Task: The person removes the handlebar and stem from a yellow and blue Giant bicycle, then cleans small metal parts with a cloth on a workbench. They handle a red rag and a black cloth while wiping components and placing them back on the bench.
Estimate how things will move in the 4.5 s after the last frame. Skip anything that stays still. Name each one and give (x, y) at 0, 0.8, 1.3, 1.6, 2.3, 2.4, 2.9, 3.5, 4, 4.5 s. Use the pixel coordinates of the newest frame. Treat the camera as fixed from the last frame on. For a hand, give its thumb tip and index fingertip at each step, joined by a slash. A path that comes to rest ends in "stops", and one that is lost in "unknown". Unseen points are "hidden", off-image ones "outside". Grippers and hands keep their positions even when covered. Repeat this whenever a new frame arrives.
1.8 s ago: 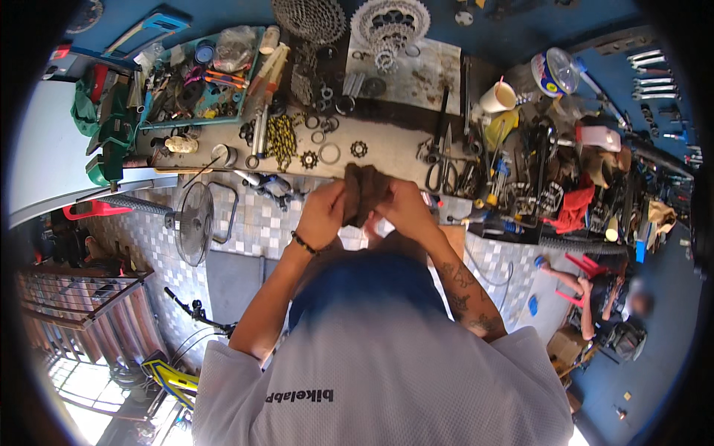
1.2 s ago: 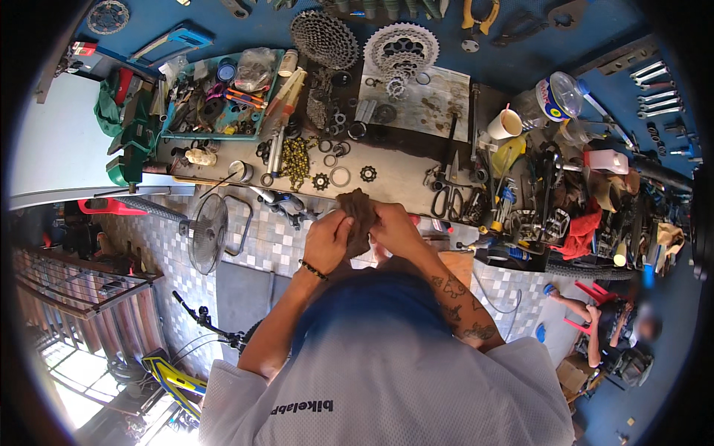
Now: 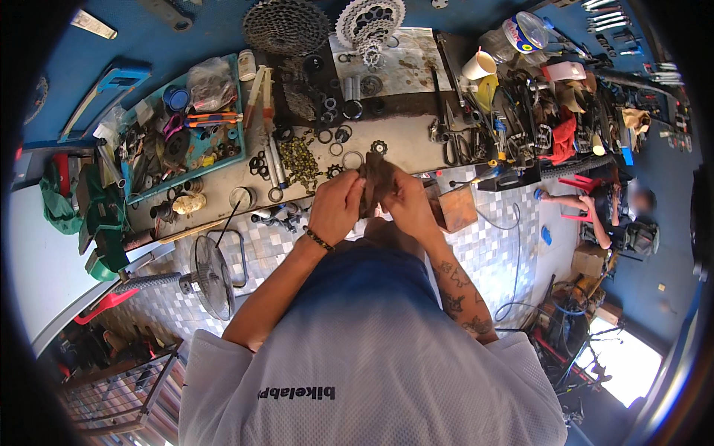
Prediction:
dark brown cloth: (375, 182) (370, 190) (360, 203) (355, 208) (335, 276) (338, 275) (354, 254) (369, 226) (384, 211) (378, 221)
thin metal ring: hidden hidden (364, 194) (363, 167) (351, 162) stops
left hand: (358, 183)/(354, 186) (352, 198)/(353, 200) (353, 200)/(351, 210) (342, 203)/(346, 216) (340, 262)/(317, 247) (349, 260)/(334, 238) (371, 236)/(361, 218) (385, 208)/(359, 188) (390, 225)/(348, 204) (404, 204)/(375, 185)
right hand: (383, 191)/(378, 181) (382, 191)/(379, 191) (390, 191)/(392, 181) (367, 164)/(367, 159) (329, 102)/(328, 89) (329, 103)/(328, 90) (339, 141)/(337, 129) (395, 215)/(382, 193) (423, 151)/(400, 157) (383, 195)/(381, 184)

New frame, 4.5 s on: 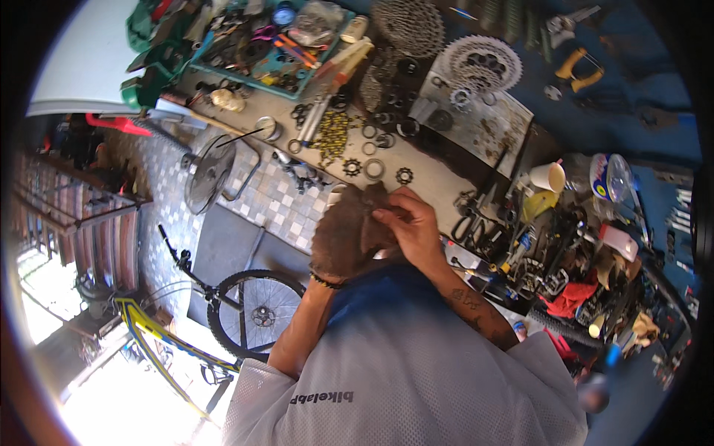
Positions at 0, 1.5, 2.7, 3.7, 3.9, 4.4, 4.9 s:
dark brown cloth: (351, 231) (428, 326) hidden hidden hidden (482, 387) (465, 377)
left hand: (384, 235)/(372, 200) (395, 253)/(417, 247) (573, 213)/(570, 200) (586, 296)/(588, 274) (578, 308)/(579, 287) (497, 368)/(502, 363) (463, 369)/(468, 362)
right hand: (372, 214)/(380, 204) (458, 346)/(459, 336) (552, 412)/(554, 410) (640, 396)/(642, 391) (646, 395)/(648, 390) (498, 397)/(501, 391) (483, 383)/(484, 378)

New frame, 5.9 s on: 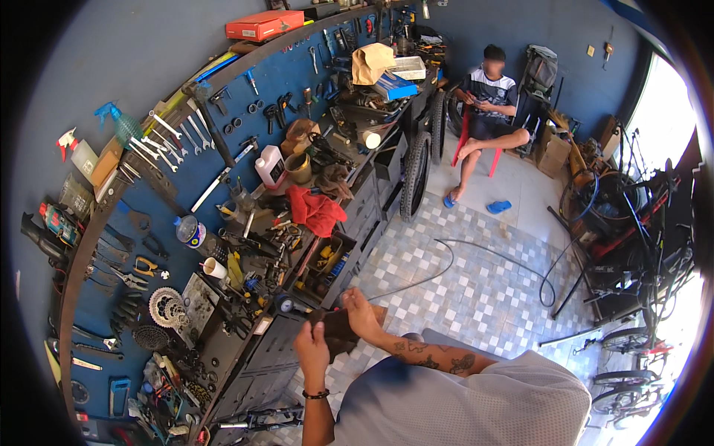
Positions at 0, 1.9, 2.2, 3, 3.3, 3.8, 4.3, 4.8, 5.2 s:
dark brown cloth: (336, 331) (279, 395) (266, 415) (247, 401) (241, 401) (238, 407) (249, 414) (269, 415) (245, 416)
small silver spacer ring: hidden hidden hidden (232, 385) (230, 390) (228, 397) (226, 403) (205, 366) (205, 370)
left hand: (319, 324)/(316, 325) (288, 384)/(269, 378) (273, 402)/(256, 394) (252, 386)/(238, 386) (246, 385)/(233, 379) (232, 390)/(223, 388) (248, 401)/(238, 403) (269, 403)/(262, 405) (242, 401)/(231, 400)
right hand: (346, 294)/(345, 298) (288, 369)/(276, 359) (280, 389)/(268, 384) (257, 384)/(251, 380) (245, 384)/(241, 383) (241, 384)/(235, 386) (234, 379)/(233, 378) (213, 360)/(213, 356) (191, 345)/(186, 341)

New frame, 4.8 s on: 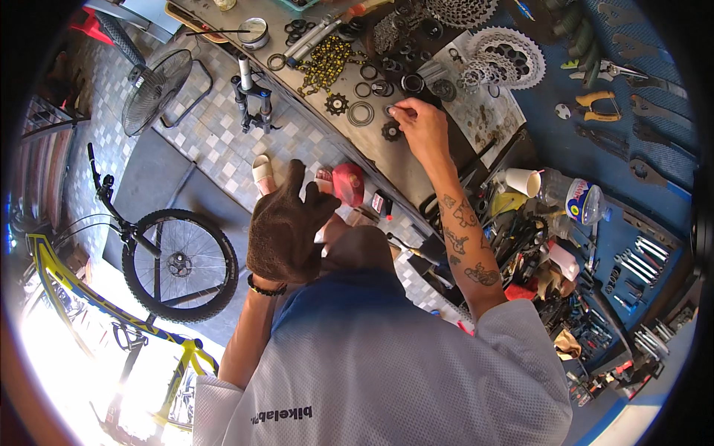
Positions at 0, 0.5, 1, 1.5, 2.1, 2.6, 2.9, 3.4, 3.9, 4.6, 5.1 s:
dark brown cloth: (288, 229) (289, 219) (281, 220) (270, 219) (268, 218) (279, 224) (278, 229) (283, 229) (280, 226) (275, 217) (283, 218)
small silver spacer ring: hidden (428, 61) (367, 96) (273, 192) hidden hidden hidden (316, 216) (300, 210) (281, 202) (298, 199)
left hand: (313, 239)/(304, 211) (321, 214)/(322, 190) (313, 204)/(316, 183) (282, 219)/(274, 192) (292, 209)/(286, 188) (310, 212)/(303, 197) (310, 218)/(304, 203) (313, 220)/(303, 204) (318, 228)/(308, 202) (299, 229)/(281, 199) (316, 222)/(308, 183)
right hand: (391, 109)/(397, 106) (423, 61)/(431, 54) (371, 97)/(381, 89) (322, 216)/(313, 203) (318, 207)/(309, 191) (322, 217)/(316, 217) (321, 221)/(318, 219) (321, 222)/(318, 216) (317, 221)/(312, 211) (337, 175)/(338, 161) (306, 209)/(302, 195)

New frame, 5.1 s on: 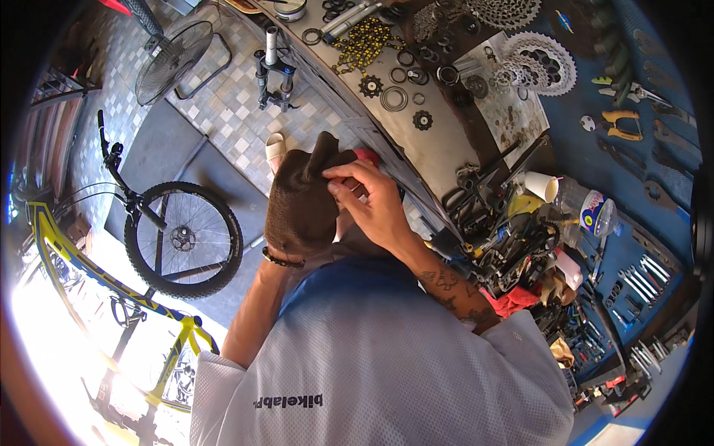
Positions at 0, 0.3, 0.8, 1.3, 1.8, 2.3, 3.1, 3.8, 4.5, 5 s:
dark brown cloth: (305, 197) (309, 194) (305, 197) (301, 201) (310, 191) (317, 205) (313, 208) (276, 214) (151, 201) (144, 190)
small silver spacer ring: (328, 178) (340, 178) (418, 99) stops
small silver spacer ring: hidden hidden hidden (434, 58) (341, 180) (302, 194) (308, 178) (223, 182) (168, 188) (157, 174)
dark workbench tool drawer: (344, 111) (344, 111) (344, 111) (344, 111) (344, 111) (344, 111) (344, 111) (344, 111) (315, 90) (289, 85)
left hand: (339, 204)/(334, 163) (346, 201)/(341, 196) (346, 177)/(340, 165) (341, 183)/(335, 166) (347, 188)/(342, 165) (300, 208)/(292, 179) (310, 209)/(303, 176) (299, 211)/(296, 191) (173, 195)/(168, 164) (161, 183)/(160, 154)
right hand: (331, 190)/(329, 175) (345, 183)/(346, 175) (421, 94)/(428, 90) (427, 57)/(436, 52) (344, 190)/(345, 179) (409, 189)/(368, 173) (374, 200)/(344, 198) (336, 168)/(332, 155) (303, 116)/(301, 122) (310, 102)/(327, 83)

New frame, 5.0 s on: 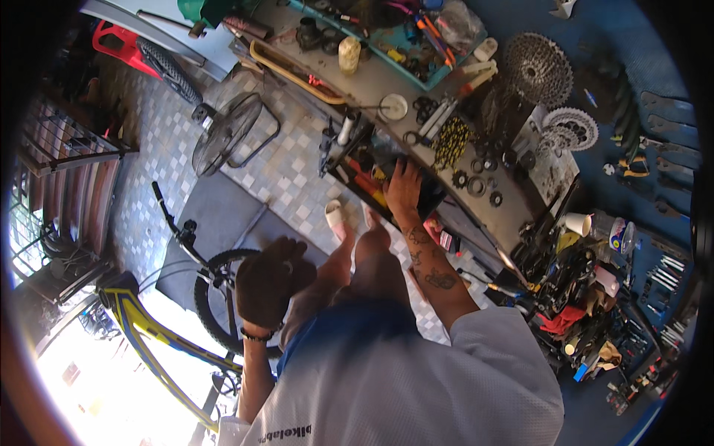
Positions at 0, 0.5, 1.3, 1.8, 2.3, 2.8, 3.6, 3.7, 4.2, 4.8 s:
dark brown cloth: (271, 282) (273, 266) (299, 235) (302, 236) (299, 246) (301, 245) (292, 256) (290, 259) (292, 267) (311, 329)
small silver spacer ring: (292, 270) (284, 260) (312, 226) (317, 223) (311, 234) (313, 233) (302, 244) (299, 245) (300, 253) (303, 306)
left hand: (288, 274)/(284, 249) (309, 256)/(292, 224) (344, 222)/(331, 193) (346, 225)/(331, 187) (341, 231)/(321, 196) (343, 228)/(326, 196) (328, 242)/(323, 213) (330, 243)/(319, 213) (328, 252)/(315, 227) (341, 320)/(313, 307)
right hand: (387, 180)/(400, 162) (386, 177)/(398, 158) (336, 232)/(340, 225) (366, 190)/(379, 175) (381, 180)/(392, 158) (378, 173)/(392, 153) (422, 80)/(428, 77) (426, 72)/(428, 72) (434, 74)/(435, 74) (352, 267)/(341, 257)

